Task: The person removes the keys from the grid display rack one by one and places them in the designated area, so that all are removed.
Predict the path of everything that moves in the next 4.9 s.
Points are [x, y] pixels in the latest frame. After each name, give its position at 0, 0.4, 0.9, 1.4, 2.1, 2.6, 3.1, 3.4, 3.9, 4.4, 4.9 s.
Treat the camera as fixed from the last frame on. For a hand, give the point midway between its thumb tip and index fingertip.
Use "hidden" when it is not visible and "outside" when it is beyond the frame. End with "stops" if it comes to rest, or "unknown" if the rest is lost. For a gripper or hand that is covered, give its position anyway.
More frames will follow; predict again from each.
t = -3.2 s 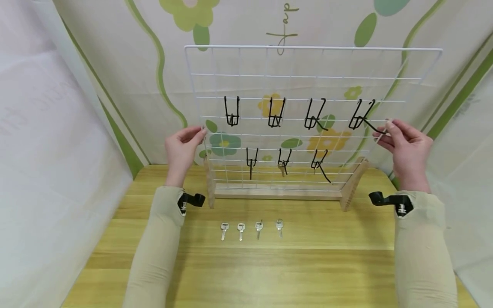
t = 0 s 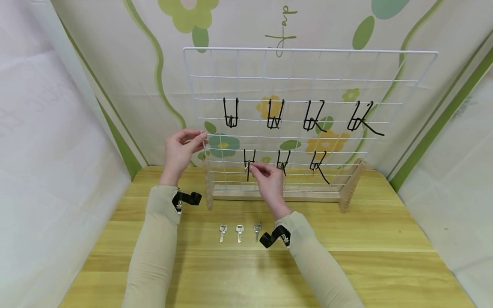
silver key: [247, 169] [250, 173] [254, 182] [267, 191] [290, 212] [299, 225] [296, 228] [294, 228] stops
right hand: [250, 166] [251, 169] [256, 177] [271, 188] [295, 209] [303, 218] [293, 220] [292, 221] [294, 220] [298, 199] [289, 172]

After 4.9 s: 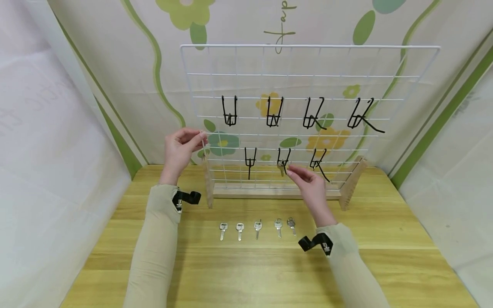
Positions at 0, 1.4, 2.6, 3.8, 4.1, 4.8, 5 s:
silver key: [281, 169] [279, 169] [291, 184] [312, 226] [311, 226] stops
right hand: [289, 170] [283, 165] [294, 180] [315, 218] stops

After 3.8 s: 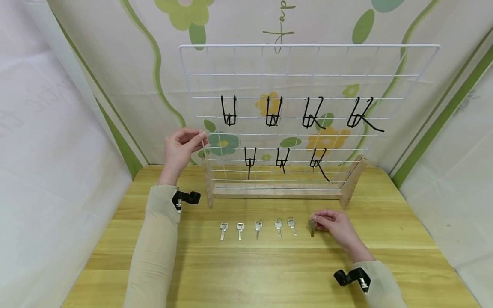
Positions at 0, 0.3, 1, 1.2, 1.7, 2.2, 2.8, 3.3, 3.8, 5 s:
silver key: [313, 169] [313, 169] [313, 169] [313, 169] [313, 169] [313, 169] [315, 169] [316, 169] [318, 170] [332, 189]
right hand: [315, 217] [313, 217] [312, 218] [312, 218] [322, 206] [333, 177] [320, 166] [320, 164] [323, 166] [339, 183]

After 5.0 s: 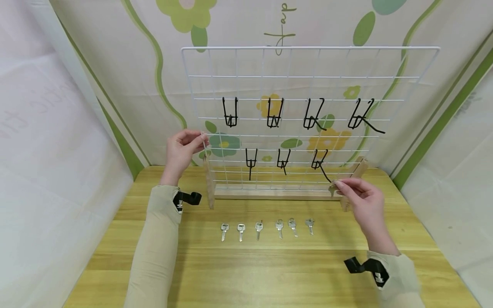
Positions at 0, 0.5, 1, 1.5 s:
silver key: [333, 190] [339, 206] [333, 224] [328, 225]
right hand: [340, 184] [345, 200] [339, 217] [333, 218]

